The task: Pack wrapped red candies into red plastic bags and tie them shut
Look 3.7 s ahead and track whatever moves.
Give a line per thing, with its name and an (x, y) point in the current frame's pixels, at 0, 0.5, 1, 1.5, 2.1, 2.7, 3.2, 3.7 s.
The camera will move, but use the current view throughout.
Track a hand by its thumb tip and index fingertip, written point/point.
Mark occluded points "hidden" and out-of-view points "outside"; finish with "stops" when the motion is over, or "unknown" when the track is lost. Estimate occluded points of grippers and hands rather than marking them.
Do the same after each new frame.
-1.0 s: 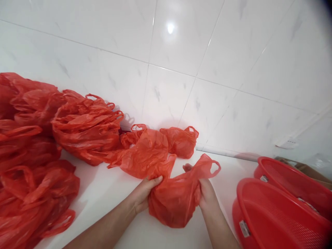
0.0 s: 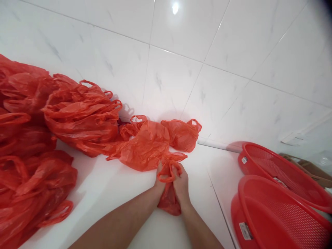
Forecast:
filled red plastic bag: (170, 194) (174, 193) (174, 196) (174, 198) (174, 196) (175, 196) (177, 194) (187, 194)
left hand: (171, 162)/(172, 168) (163, 155)/(167, 169) (169, 159)/(170, 163) (184, 177)/(179, 160) (173, 159)/(178, 175) (177, 167)/(174, 164) (177, 168)/(177, 171) (203, 231)/(207, 245)
right hand: (172, 165)/(170, 167) (184, 167)/(184, 169) (188, 163)/(177, 167) (183, 164)/(181, 172) (191, 164)/(175, 165) (178, 171)/(177, 172) (189, 167)/(183, 163) (195, 168)/(193, 166)

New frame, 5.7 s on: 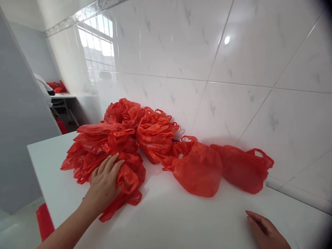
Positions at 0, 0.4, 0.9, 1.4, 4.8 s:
filled red plastic bag: (127, 178) (132, 184) stops
red plastic bag: (199, 169) (199, 169) (199, 169) (199, 169) (280, 238)
left hand: (120, 178)/(126, 161) (119, 193)/(128, 169) (146, 176)/(149, 165) (181, 177)/(191, 166) (177, 188)/(190, 188)
right hand: (251, 217)/(248, 214) (249, 217)/(247, 214) (249, 217)/(246, 213) (243, 214)/(241, 206) (296, 230)/(286, 237)

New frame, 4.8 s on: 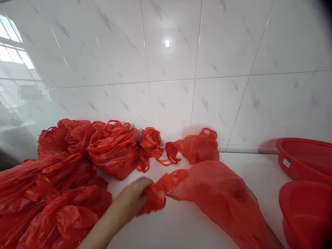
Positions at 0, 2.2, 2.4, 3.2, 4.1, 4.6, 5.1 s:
red plastic bag: (215, 194) (194, 223) (187, 221) (191, 229) (191, 214) (199, 208) (197, 207)
crumpled red plastic bag: (155, 196) (168, 161) stops
left hand: (141, 196)/(154, 190) (160, 199)/(158, 207) (154, 194)/(150, 203) (158, 196)/(158, 202) (166, 242)/(175, 209) (180, 225)/(182, 232) unknown

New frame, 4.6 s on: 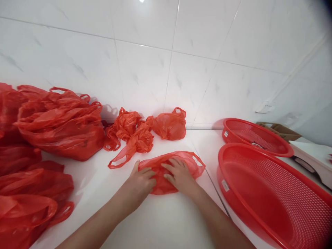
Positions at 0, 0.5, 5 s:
right hand: (165, 175)/(162, 164) (162, 180)/(165, 160) (273, 195)/(278, 186)

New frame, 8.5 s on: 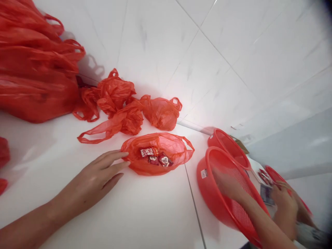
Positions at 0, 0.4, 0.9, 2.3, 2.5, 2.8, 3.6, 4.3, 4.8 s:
red plastic bag: (156, 154) (156, 154) (149, 154) (156, 158) stops
handful of wrapped red candies: hidden (182, 162) (159, 154) hidden hidden hidden hidden hidden hidden
left hand: (119, 172)/(131, 165) (114, 171)/(128, 166) (103, 157)/(114, 152) (143, 152)/(146, 144) (149, 159)/(152, 148) (152, 160)/(151, 159) (151, 157)/(149, 156) (149, 155)/(146, 160) (148, 157)/(148, 161)
right hand: (216, 177)/(214, 175) (180, 165)/(179, 155) (160, 158)/(161, 147) (158, 152)/(157, 152) unknown

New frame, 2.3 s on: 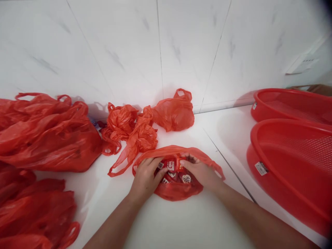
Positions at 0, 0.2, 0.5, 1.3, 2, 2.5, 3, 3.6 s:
wrapped red candy: (179, 164) (177, 166) (175, 168) (173, 169) (172, 171) (172, 169) (173, 169) (175, 173)
left hand: (165, 167)/(165, 157) (172, 175)/(171, 161) (176, 175)/(175, 173) (173, 172)/(172, 171) (170, 170)/(170, 176) (171, 172)/(172, 176) (172, 172)/(172, 178) (175, 174)/(176, 178)

